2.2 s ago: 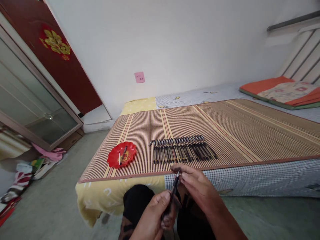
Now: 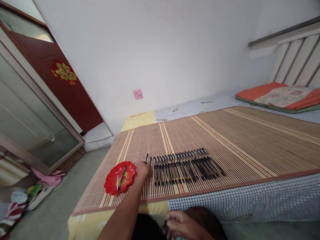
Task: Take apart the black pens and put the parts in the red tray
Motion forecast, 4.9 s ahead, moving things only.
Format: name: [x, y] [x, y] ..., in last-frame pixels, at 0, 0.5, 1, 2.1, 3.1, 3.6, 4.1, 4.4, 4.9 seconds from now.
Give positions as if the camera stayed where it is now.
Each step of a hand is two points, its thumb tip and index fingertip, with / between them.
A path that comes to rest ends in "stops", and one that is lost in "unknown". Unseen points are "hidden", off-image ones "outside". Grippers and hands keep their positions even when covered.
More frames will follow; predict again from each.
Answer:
black pen: [146, 161] [155, 211] [164, 217] [167, 222] [119, 183] [123, 175] [124, 173] [124, 173] [123, 177]
clear and black pen cap: [150, 161] [165, 208] [185, 190] [170, 209] [122, 174] [125, 171] stops
left hand: [150, 161]/[149, 164] [166, 215]/[164, 215] [167, 220]/[169, 233] [171, 225]/[173, 237] [124, 187]/[125, 187] [126, 174]/[124, 175] [126, 175]/[124, 176] [126, 175]/[124, 175] [122, 177]/[119, 177]
right hand: [167, 224]/[165, 227] [171, 204]/[166, 200] [188, 185]/[185, 183] [174, 207]/[173, 211] [169, 230]/[170, 237] stops

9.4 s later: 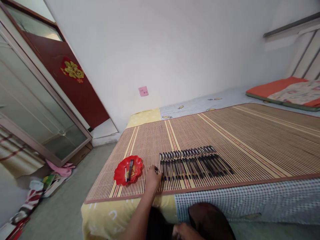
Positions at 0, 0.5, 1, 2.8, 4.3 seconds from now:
black pen barrel: [157, 171] [158, 168] [156, 165] [144, 172] [140, 157]
left hand: [160, 172]/[158, 170] [157, 173]/[156, 172] [155, 169]/[154, 169] [151, 174]/[148, 180] [145, 157]/[147, 160]

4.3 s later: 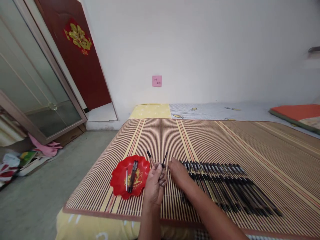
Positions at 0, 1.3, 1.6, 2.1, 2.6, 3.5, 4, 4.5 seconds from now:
black pen barrel: [153, 162] [166, 165] [166, 165] [173, 166] [182, 171] [183, 171] [183, 171] hidden
thin black ink refill: [165, 159] [183, 170] [184, 171] [185, 168] [210, 153] [212, 157] stops
black pen grip with metal tip: hidden [192, 166] [192, 167] [192, 160] [227, 150] [227, 152] stops
left hand: [162, 165]/[160, 167] [177, 173]/[172, 175] [179, 174]/[174, 176] [180, 171]/[180, 174] [183, 171]/[185, 178] [185, 171]/[189, 178] [185, 173]/[189, 176] unknown
right hand: [171, 167]/[168, 169] [193, 166]/[190, 164] [192, 166]/[191, 166] [193, 160]/[190, 160] [229, 151]/[227, 150] stops

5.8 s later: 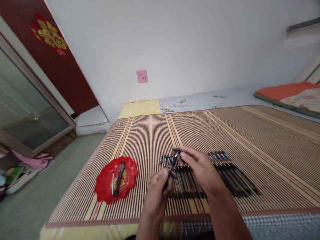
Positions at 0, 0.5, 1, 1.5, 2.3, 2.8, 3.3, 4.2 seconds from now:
black pen barrel: [170, 175] [171, 175] [171, 176] [171, 175] [171, 175] [159, 170] [141, 167] [143, 168]
black pen grip with metal tip: [176, 157] [177, 158] [178, 159] [178, 160] [177, 162] [164, 162] [140, 155] [144, 156]
clear and black pen cap: [161, 160] [161, 160] [161, 160] [161, 160] [161, 160] [161, 160] [161, 160] [155, 165]
left hand: [167, 169]/[172, 179] [169, 169]/[172, 180] [170, 169]/[172, 180] [170, 169]/[173, 180] [171, 170]/[172, 179] [162, 169]/[160, 171] [144, 164]/[142, 167] [148, 165]/[146, 168]
right hand: [180, 153]/[174, 148] [183, 150]/[177, 153] [182, 154]/[176, 150] [182, 151]/[176, 150] [178, 154]/[178, 158] [177, 152]/[172, 154] [163, 171]/[157, 169] [155, 167]/[153, 158]

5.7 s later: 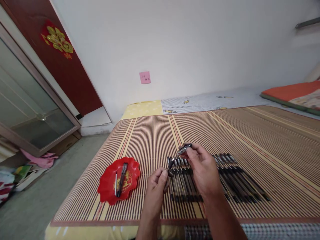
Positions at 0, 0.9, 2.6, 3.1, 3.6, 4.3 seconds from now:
black pen barrel: [167, 171] [166, 175] hidden [123, 178] stops
clear and black pen cap: [184, 149] [171, 160] hidden [124, 170] stops
right hand: [187, 148]/[185, 146] [172, 157]/[171, 158] [171, 160]/[169, 157] [174, 158]/[171, 156] stops

